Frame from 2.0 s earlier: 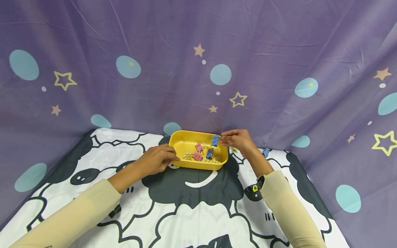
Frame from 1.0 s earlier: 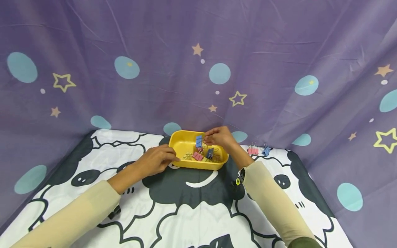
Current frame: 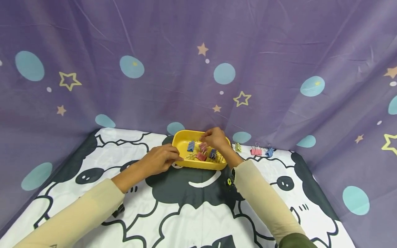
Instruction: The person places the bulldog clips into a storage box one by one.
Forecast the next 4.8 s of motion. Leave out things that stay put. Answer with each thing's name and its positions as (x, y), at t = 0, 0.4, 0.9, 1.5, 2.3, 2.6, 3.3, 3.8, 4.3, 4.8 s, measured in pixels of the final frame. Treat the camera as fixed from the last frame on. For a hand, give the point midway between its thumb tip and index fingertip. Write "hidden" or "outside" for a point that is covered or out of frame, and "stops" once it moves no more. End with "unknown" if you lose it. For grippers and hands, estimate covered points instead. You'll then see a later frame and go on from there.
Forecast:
right hand: (196, 139) (207, 137) (220, 134) (235, 136) (258, 142) (264, 144) (264, 145) (265, 150) (271, 155) (272, 155)

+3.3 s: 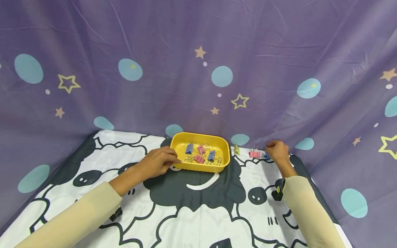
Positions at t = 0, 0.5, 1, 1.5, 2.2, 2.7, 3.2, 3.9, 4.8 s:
blue bulldog clip: (267, 156) (267, 160) (267, 162) (266, 160) (256, 149) (244, 145) (234, 144) (219, 143) (201, 146)
right hand: (263, 147) (264, 152) (270, 157) (270, 157) (260, 147) (250, 144) (239, 141) (224, 139) (205, 141)

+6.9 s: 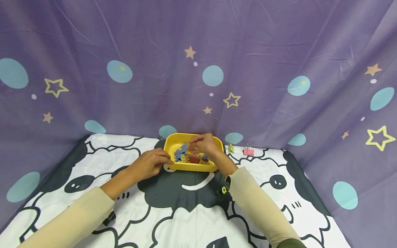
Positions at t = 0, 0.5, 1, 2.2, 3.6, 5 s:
right hand: (184, 144) (198, 141) (207, 141) (238, 143) (243, 143) (245, 144)

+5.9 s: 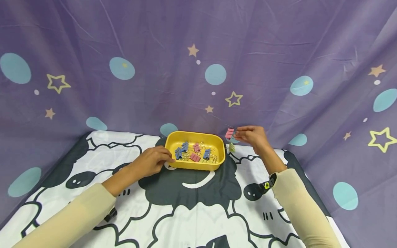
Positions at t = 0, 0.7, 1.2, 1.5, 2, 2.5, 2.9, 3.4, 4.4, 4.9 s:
pink bulldog clip: (230, 133) (215, 140) (209, 145) (208, 149) (202, 150) stops
yellow bulldog clip: (231, 147) (231, 147) (231, 147) (231, 147) (231, 147) (231, 147) (231, 147) (232, 149) (235, 155) (235, 156)
right hand: (232, 131) (216, 136) (208, 139) (206, 140) (213, 140) (222, 139) (228, 139) (224, 142) (234, 149) (235, 149)

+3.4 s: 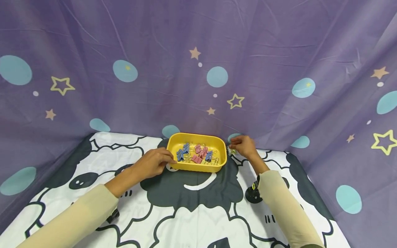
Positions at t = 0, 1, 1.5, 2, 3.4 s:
yellow bulldog clip: (233, 151) (237, 157) (237, 158) (236, 148) (212, 143)
right hand: (226, 143) (236, 151) (237, 151) (238, 143) (213, 137)

